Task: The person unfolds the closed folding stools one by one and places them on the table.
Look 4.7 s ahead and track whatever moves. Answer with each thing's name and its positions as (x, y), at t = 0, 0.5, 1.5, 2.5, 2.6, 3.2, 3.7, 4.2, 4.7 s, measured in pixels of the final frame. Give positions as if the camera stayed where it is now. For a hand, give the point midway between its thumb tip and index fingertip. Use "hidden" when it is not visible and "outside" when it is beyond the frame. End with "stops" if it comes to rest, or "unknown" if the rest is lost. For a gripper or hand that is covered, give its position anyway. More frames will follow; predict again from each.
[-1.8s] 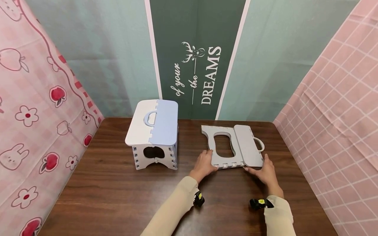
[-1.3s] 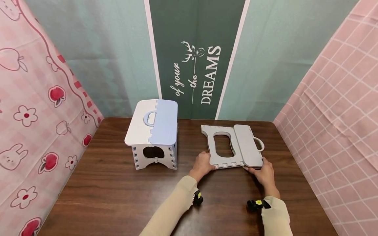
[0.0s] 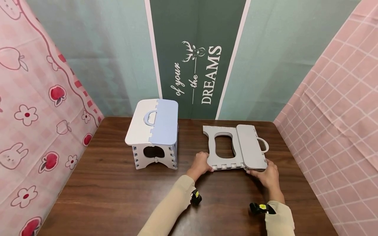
gray folding stool: (239, 148) (239, 147) (240, 142) (239, 138) (239, 138) (238, 136) (237, 134) (234, 133) (229, 132)
right hand: (263, 167) (265, 163) (268, 158) (267, 153) (266, 153) (265, 151) (260, 148) (256, 147) (249, 145)

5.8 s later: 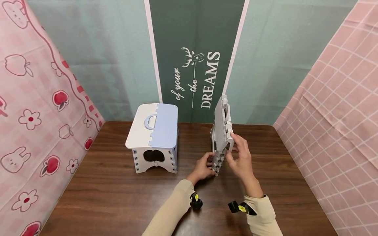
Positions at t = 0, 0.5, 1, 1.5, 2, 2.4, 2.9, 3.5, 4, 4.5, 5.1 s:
right hand: (236, 145) (235, 144) (236, 145) (235, 145) (235, 145) (236, 148) (232, 154) (228, 159) (226, 161) (227, 160) (233, 162)

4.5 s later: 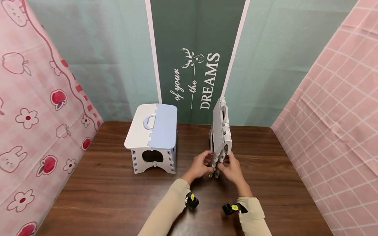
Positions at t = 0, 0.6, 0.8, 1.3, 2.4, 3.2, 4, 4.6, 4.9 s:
left hand: (219, 163) (218, 163) (218, 163) (216, 165) (213, 163) (211, 162) stops
right hand: (226, 160) (231, 162) (232, 163) (234, 163) (240, 164) stops

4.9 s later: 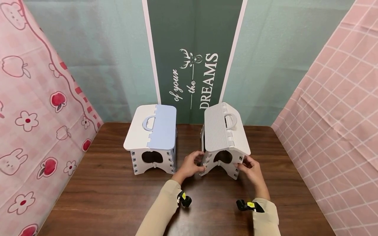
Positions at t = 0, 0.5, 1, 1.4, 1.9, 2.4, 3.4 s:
left hand: (210, 163) (211, 158) (214, 146) (221, 143) (228, 143) (229, 143) (229, 146)

